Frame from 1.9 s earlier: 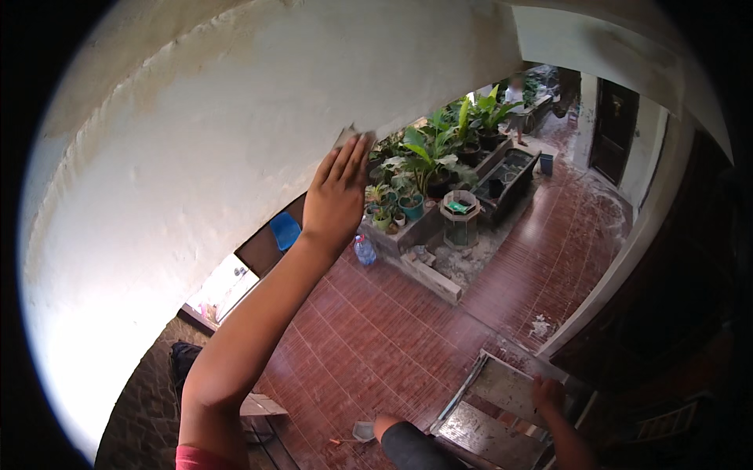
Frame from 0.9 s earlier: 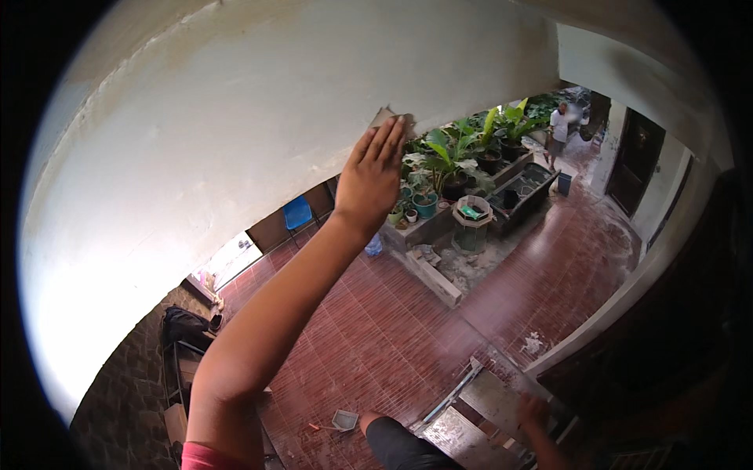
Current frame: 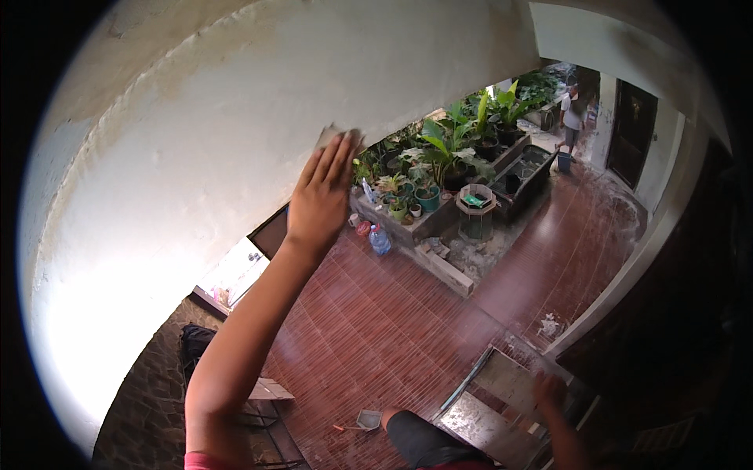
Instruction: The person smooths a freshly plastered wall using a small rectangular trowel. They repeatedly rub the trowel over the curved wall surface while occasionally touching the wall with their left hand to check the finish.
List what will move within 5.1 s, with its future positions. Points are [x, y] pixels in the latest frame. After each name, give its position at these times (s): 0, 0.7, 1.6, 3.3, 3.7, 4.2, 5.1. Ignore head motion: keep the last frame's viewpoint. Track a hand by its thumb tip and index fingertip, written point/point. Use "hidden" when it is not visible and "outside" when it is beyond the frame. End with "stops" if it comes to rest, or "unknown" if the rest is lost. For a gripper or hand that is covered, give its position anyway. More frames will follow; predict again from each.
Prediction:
small folded piece of sandpaper: [337, 140] [369, 117] [390, 111] [420, 96] [424, 95] [439, 93] [458, 84]
left hand: [344, 183]/[351, 144] [374, 161]/[381, 125] [390, 155]/[398, 123] [421, 129]/[430, 102] [424, 128]/[431, 101] [444, 126]/[447, 99] [464, 116]/[463, 91]

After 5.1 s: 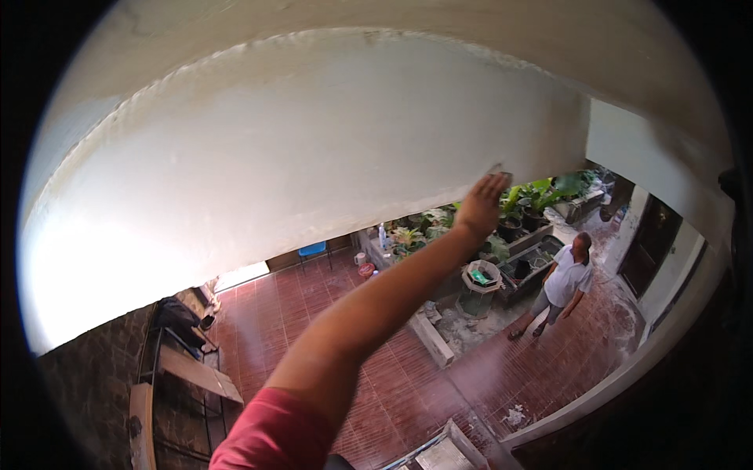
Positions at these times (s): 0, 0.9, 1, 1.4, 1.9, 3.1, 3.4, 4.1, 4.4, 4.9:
small folded piece of sandpaper: [498, 175] [389, 396] [375, 416] outside outside [464, 466] [465, 464] [455, 439] [454, 421] [449, 403]
left hand: [493, 210]/[500, 184] outside outside [315, 457]/[320, 462] outside [245, 203]/[214, 147] [253, 204]/[225, 150] [273, 192]/[253, 132] [354, 184]/[365, 125] [357, 179]/[363, 122]
right hand: outside [476, 459]/[480, 456] [439, 458]/[441, 450] outside/[333, 450] outside [471, 463]/[475, 458] [468, 463]/[480, 456] [459, 441]/[460, 439] [456, 427]/[459, 421] [451, 410]/[454, 405]

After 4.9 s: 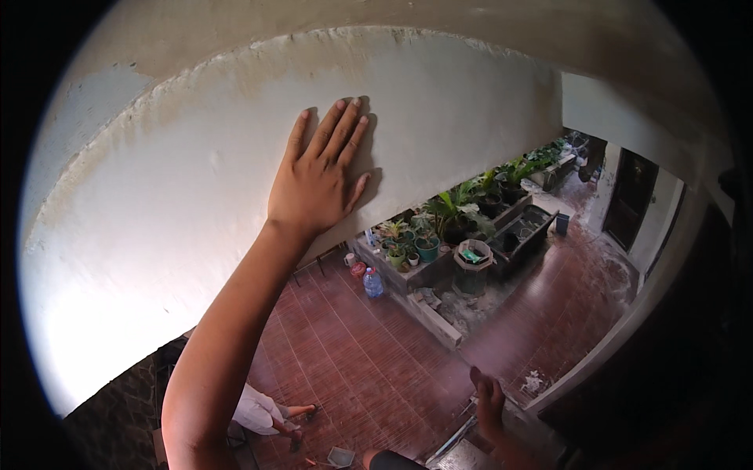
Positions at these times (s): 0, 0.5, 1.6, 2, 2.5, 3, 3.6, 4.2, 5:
small folded piece of sandpaper: [476, 378] [427, 123] [377, 141] [370, 148] [366, 112] [362, 135] [366, 104] [364, 70] [362, 77]
left hand: [365, 174]/[364, 118] [351, 183]/[367, 135] [233, 194]/[221, 139] stops
right hand: [481, 384]/[482, 379] [424, 147]/[424, 118] [341, 171]/[352, 134] [339, 176]/[348, 138] [349, 162]/[365, 118] [342, 159]/[351, 117] [349, 148]/[358, 108] [342, 112]/[348, 75] [331, 111]/[341, 77]

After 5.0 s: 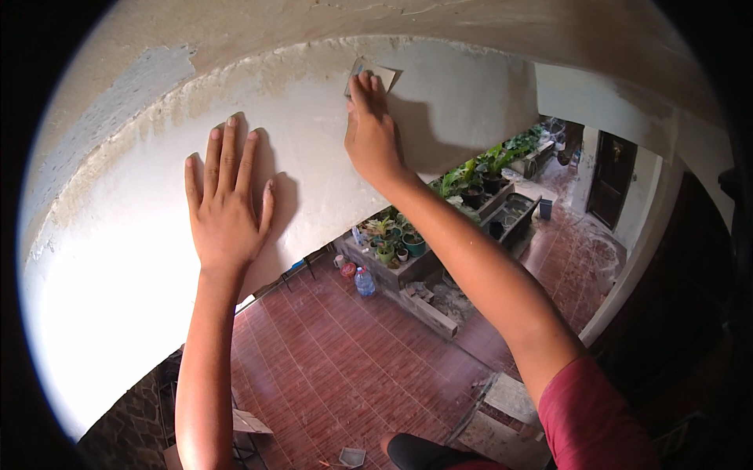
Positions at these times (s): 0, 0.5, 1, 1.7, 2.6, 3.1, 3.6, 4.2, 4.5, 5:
small folded piece of sandpaper: [372, 81] [371, 117] [377, 119] [377, 163] [382, 179] [385, 167] [375, 122] [361, 92] [360, 80] [361, 111]
right hand: [345, 110]/[353, 81] [348, 142]/[356, 112] [353, 161]/[363, 128] [352, 187]/[360, 155] [360, 202]/[369, 171] [363, 203]/[372, 172] [346, 157]/[359, 123] [323, 130]/[343, 94] [325, 117]/[345, 84] [332, 133]/[346, 103]

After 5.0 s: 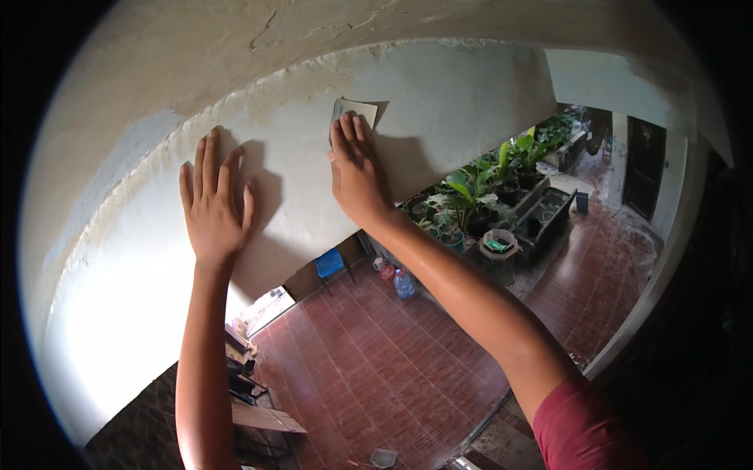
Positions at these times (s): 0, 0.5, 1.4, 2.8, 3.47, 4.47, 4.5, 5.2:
small folded piece of sandpaper: [353, 121] [374, 136] [392, 180] [500, 393] [500, 391] [356, 116] [361, 121] [373, 91]
right hand: [328, 145]/[337, 115] [352, 175]/[360, 144] [371, 208]/[376, 177] [510, 399]/[505, 396] [508, 395]/[504, 392] [353, 149]/[368, 116] [334, 140]/[350, 108] [330, 111]/[355, 86]

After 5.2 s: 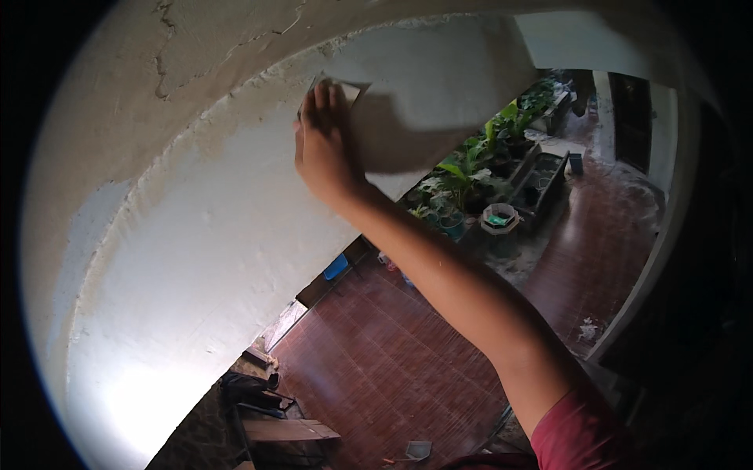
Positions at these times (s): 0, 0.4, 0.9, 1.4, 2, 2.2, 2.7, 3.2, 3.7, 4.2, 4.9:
small folded piece of sandpaper: [333, 95] [334, 88] [324, 100] [330, 104] [343, 117] [349, 110] [352, 143] [358, 158] [371, 149] [382, 169] [387, 166]
left hand: outside/[406, 468] outside outside outside outside outside outside outside outside stops
right hand: [291, 127]/[313, 94] [295, 125]/[313, 93] [289, 128]/[304, 99] [299, 142]/[311, 107] [312, 148]/[325, 117] [320, 148]/[333, 115] [323, 174]/[332, 139] [330, 192]/[341, 157] [345, 189]/[358, 156] [358, 203]/[368, 171] [362, 196]/[373, 166]

